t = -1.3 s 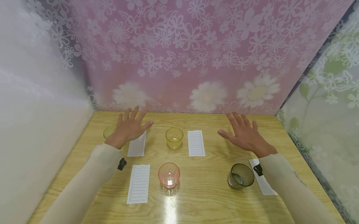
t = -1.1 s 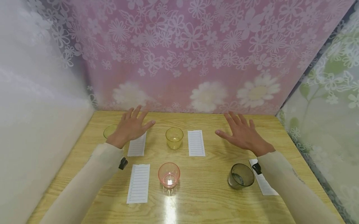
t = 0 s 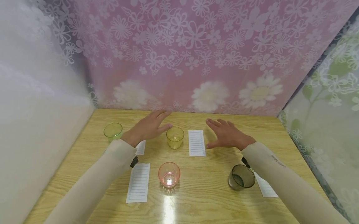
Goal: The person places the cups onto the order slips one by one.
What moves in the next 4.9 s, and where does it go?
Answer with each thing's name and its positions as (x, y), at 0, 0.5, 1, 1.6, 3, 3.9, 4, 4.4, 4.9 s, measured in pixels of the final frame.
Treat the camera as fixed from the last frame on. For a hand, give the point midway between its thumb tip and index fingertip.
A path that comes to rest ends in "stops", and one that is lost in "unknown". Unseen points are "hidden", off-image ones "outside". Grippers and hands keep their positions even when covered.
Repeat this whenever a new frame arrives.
yellow translucent cup: (175, 138) (175, 138) (175, 138) (176, 137) (192, 136) (192, 136) (192, 135) (188, 136) (188, 136)
white lined order slip: (197, 143) (197, 143) (197, 143) (196, 144) (192, 144) stops
left hand: (176, 119) (182, 123) (184, 130) (181, 134) (198, 132) (199, 133) (199, 132) (191, 128) (172, 124)
right hand: (209, 133) (205, 137) (205, 141) (205, 143) (203, 146) (202, 142) (202, 140) (203, 132) (190, 127)

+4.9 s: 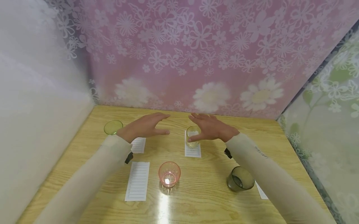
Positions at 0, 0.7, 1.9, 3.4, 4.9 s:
green translucent cup: (113, 128) (113, 128) (113, 128) (114, 130) (130, 129)
white lined order slip: (138, 145) (138, 145) (138, 145) (135, 138) (131, 140)
left hand: (174, 124) (151, 121) (127, 123) (120, 126) (135, 126)
right hand: (192, 127) (172, 130) unknown

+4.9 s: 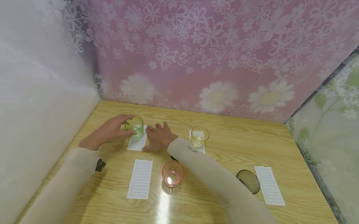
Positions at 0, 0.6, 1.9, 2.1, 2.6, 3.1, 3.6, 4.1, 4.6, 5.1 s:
left hand: (139, 124) (142, 125) (138, 123) (138, 125) (143, 134) (146, 146) (147, 158) (146, 168) (141, 174) (140, 177)

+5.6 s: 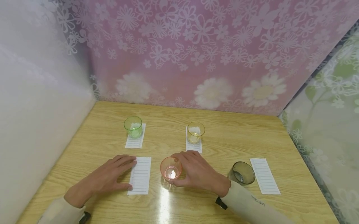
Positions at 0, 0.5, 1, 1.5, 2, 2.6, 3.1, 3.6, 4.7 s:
pink translucent cup: (171, 169) (170, 166) (166, 163) (162, 163) stops
white lined order slip: (140, 175) (148, 174) (157, 172) (161, 171) (161, 171) (162, 172) (165, 177) stops
left hand: (140, 174) (147, 172) (157, 168) (161, 169) (161, 169) (161, 169) (160, 166) (162, 161) (197, 154)
right hand: (175, 169) (174, 166) (170, 164) (167, 164) (165, 165) (165, 163) (169, 160) (182, 156) (222, 142)

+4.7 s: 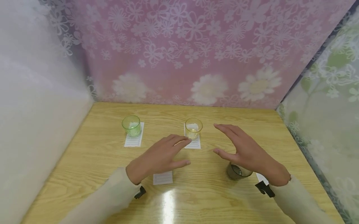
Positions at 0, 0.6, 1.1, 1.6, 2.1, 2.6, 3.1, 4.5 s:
white lined order slip: (262, 179) (262, 179) (262, 179) (262, 179) (262, 179) (262, 179) (259, 169) (257, 169)
left hand: (194, 151) (217, 143) (231, 147) (237, 154) (240, 160) (242, 164) stops
right hand: (218, 138) (241, 131) (257, 129) (265, 137) (265, 150) (267, 159) (269, 164) (265, 167)

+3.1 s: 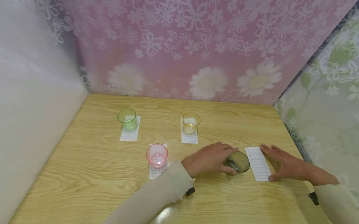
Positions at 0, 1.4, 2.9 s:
dark gray translucent cup: (237, 162) (237, 160) (245, 157)
white lined order slip: (259, 164) (257, 163) (242, 169)
left hand: (240, 160) (240, 159) (247, 155)
right hand: (267, 160) (263, 163) (249, 162)

